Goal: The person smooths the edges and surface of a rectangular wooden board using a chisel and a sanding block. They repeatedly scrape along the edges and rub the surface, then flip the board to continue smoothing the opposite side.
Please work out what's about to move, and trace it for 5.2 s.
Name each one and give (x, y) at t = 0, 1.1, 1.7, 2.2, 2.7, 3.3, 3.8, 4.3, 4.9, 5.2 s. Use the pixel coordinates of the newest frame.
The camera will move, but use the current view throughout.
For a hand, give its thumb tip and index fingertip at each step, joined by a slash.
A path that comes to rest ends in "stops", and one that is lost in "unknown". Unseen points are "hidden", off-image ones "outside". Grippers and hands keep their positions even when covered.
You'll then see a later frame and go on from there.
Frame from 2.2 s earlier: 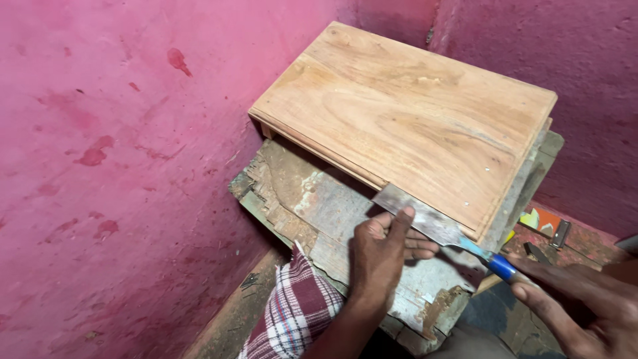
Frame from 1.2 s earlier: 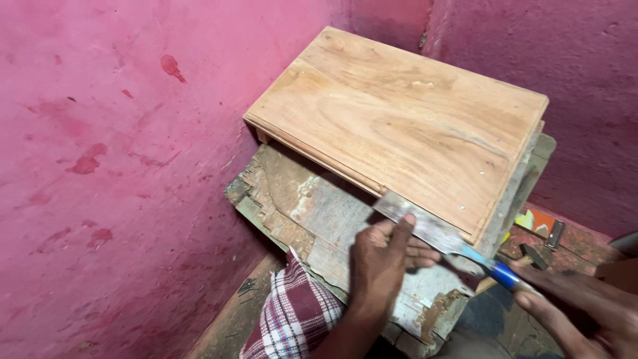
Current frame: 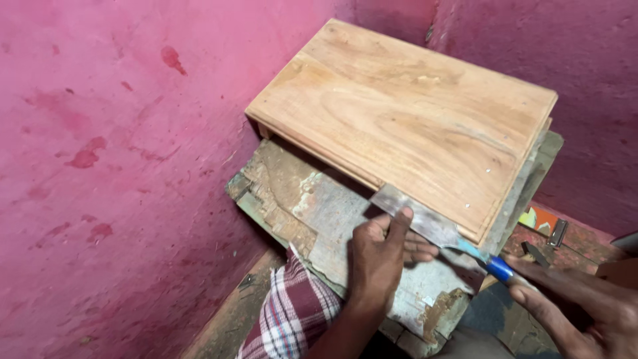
wide chisel with blue-banded wooden handle: (469, 248) (475, 254) (468, 250) (454, 246) (470, 250) (457, 243) (469, 250) (447, 247) (470, 251) (462, 251)
left hand: (406, 208)/(419, 226) (415, 210)/(428, 232) (407, 210)/(420, 233) (395, 206)/(408, 224) (407, 208)/(420, 230) (397, 205)/(407, 225) (406, 209)/(419, 234) (391, 205)/(405, 228) (407, 208)/(420, 236) (402, 207)/(415, 233)
right hand: (520, 287)/(524, 267) (518, 292)/(516, 266) (518, 290)/(515, 269) (500, 282)/(502, 260) (517, 293)/(516, 267) (499, 278)/(501, 260) (513, 283)/(512, 255) (498, 289)/(494, 266) (519, 289)/(521, 267) (510, 292)/(509, 269)

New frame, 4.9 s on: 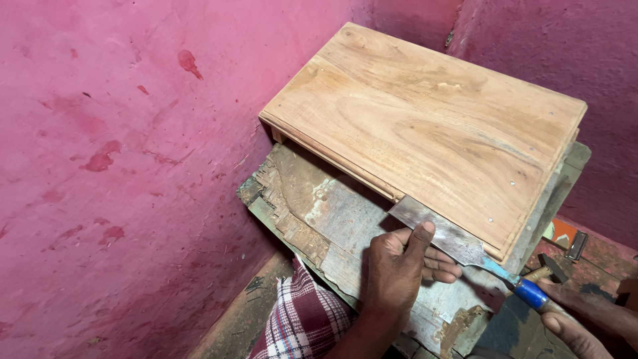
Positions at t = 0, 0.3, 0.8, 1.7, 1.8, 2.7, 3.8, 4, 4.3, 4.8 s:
wide chisel with blue-banded wooden handle: (492, 266) (485, 266) (481, 267) (484, 265) (489, 264) (501, 271) (489, 263) (467, 252) stops
left hand: (429, 221)/(442, 249) (423, 219)/(436, 246) (421, 221)/(432, 246) (421, 225)/(432, 246) (425, 223)/(435, 249) (437, 222)/(449, 245) (426, 219)/(437, 245) (414, 214)/(426, 231) (413, 213)/(423, 230) (410, 212)/(419, 228)
right hand: (543, 308)/(545, 285) (535, 311)/(534, 286) (531, 311)/(532, 289) (536, 312)/(533, 289) (545, 317)/(530, 284) (546, 303)/(537, 280) (542, 303)/(538, 277) (524, 306)/(521, 285) (521, 304)/(517, 282) (515, 295)/(513, 277)

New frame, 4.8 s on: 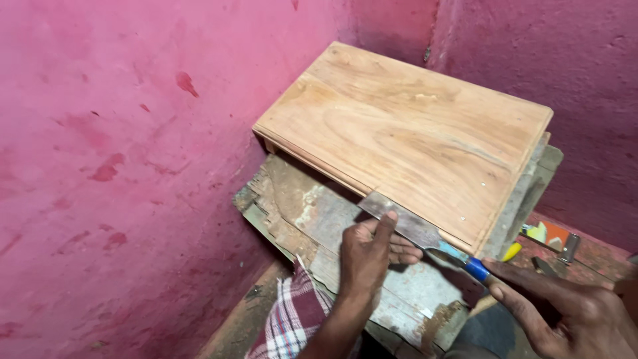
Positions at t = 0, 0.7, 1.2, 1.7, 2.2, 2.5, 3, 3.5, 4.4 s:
wide chisel with blue-banded wooden handle: (450, 249) (453, 248) (499, 260) (506, 256) (502, 250) (502, 250) (493, 249) (477, 239) (465, 233)
left hand: (391, 214)/(402, 229) (393, 212)/(406, 233) (424, 220)/(442, 238) (438, 232)/(432, 222) (452, 242)/(422, 215) (455, 248)/(423, 223) (455, 246)/(421, 214) (447, 242)/(409, 213) (435, 231)/(402, 207)
right hand: (494, 288)/(493, 272) (501, 277)/(498, 259) (552, 305)/(542, 276) (560, 307)/(551, 273) (549, 289)/(545, 263) (554, 291)/(547, 258) (545, 293)/(545, 260) (534, 286)/(526, 252) (507, 274)/(509, 244)

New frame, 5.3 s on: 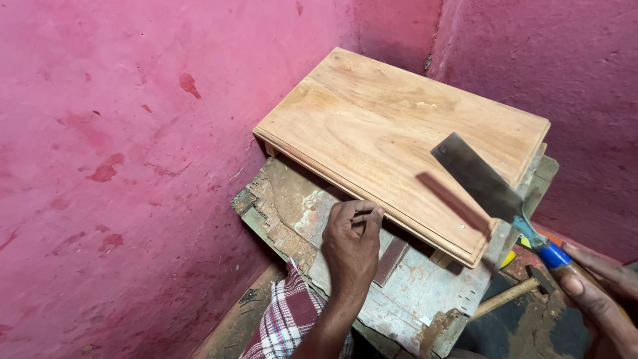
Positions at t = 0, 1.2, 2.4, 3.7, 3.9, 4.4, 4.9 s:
wide chisel with blue-banded wooden handle: (526, 229) (502, 251) (414, 133) (399, 129) (399, 130) (401, 119) (401, 121)
small reddish-brown sanding block: (391, 260) (391, 260) hidden hidden (392, 251) (337, 209) (340, 206)
left hand: (379, 211)/(374, 212) (378, 210)/(373, 209) (385, 216)/(385, 210) (415, 277)/(392, 267) (405, 269)/(388, 260) (340, 203)/(344, 213) (344, 193)/(349, 196)
right hand: (565, 282)/(575, 261) (540, 306)/(545, 272) (437, 173)/(452, 172) (418, 162)/(429, 164) (419, 168)/(436, 164) (419, 152)/(445, 143) (419, 148)/(441, 148)

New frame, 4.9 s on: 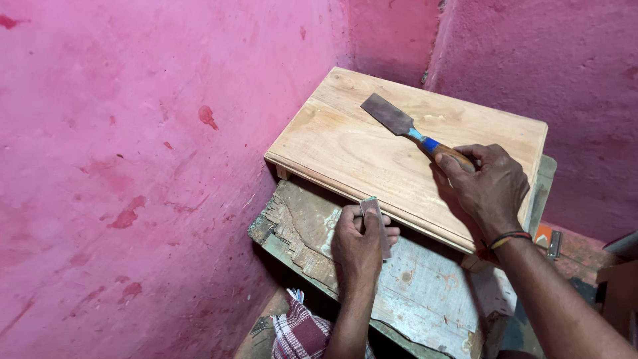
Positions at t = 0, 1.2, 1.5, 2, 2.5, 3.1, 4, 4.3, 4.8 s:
small reddish-brown sanding block: (376, 225) (425, 238) (433, 243) (402, 232) (381, 226) (383, 220) (390, 220) (427, 235) (434, 241)
left hand: (372, 211)/(376, 213) (431, 228)/(426, 249) (445, 233)/(436, 256) (408, 227)/(408, 245) (379, 222)/(381, 232) (379, 212)/(378, 221) (387, 214)/(384, 225) (418, 232)/(420, 240) (430, 241)/(433, 249)
right hand: (438, 159)/(457, 156) (431, 160)/(449, 161) (434, 161)/(453, 162) (436, 160)/(454, 161) (432, 164)/(451, 165) (435, 166)/(451, 170) (434, 161)/(454, 165) (428, 159)/(448, 161) (429, 162)/(447, 165)

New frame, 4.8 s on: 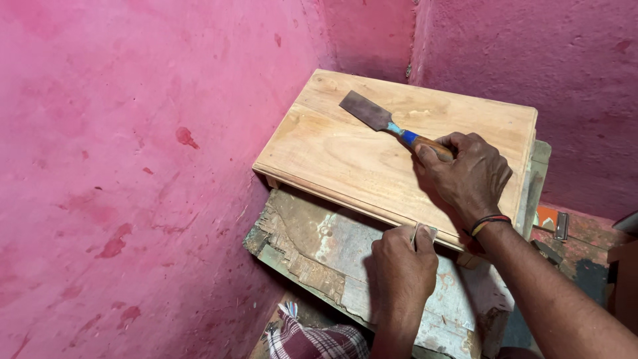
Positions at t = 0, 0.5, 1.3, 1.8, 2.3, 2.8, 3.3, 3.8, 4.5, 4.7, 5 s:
small reddish-brown sanding block: (423, 235) (424, 232) (365, 204) (385, 211) (433, 226) (435, 232) (324, 188) (450, 231) (331, 187) (385, 206) (480, 254)
left hand: (422, 234)/(426, 240) (420, 230)/(424, 242) (369, 199)/(372, 211) (388, 206)/(389, 212) (429, 218)/(430, 236) (434, 231)/(435, 250) (321, 182)/(325, 189) (445, 232)/(449, 252) (332, 184)/(334, 194) (382, 205)/(384, 213) (468, 251)/(466, 263)

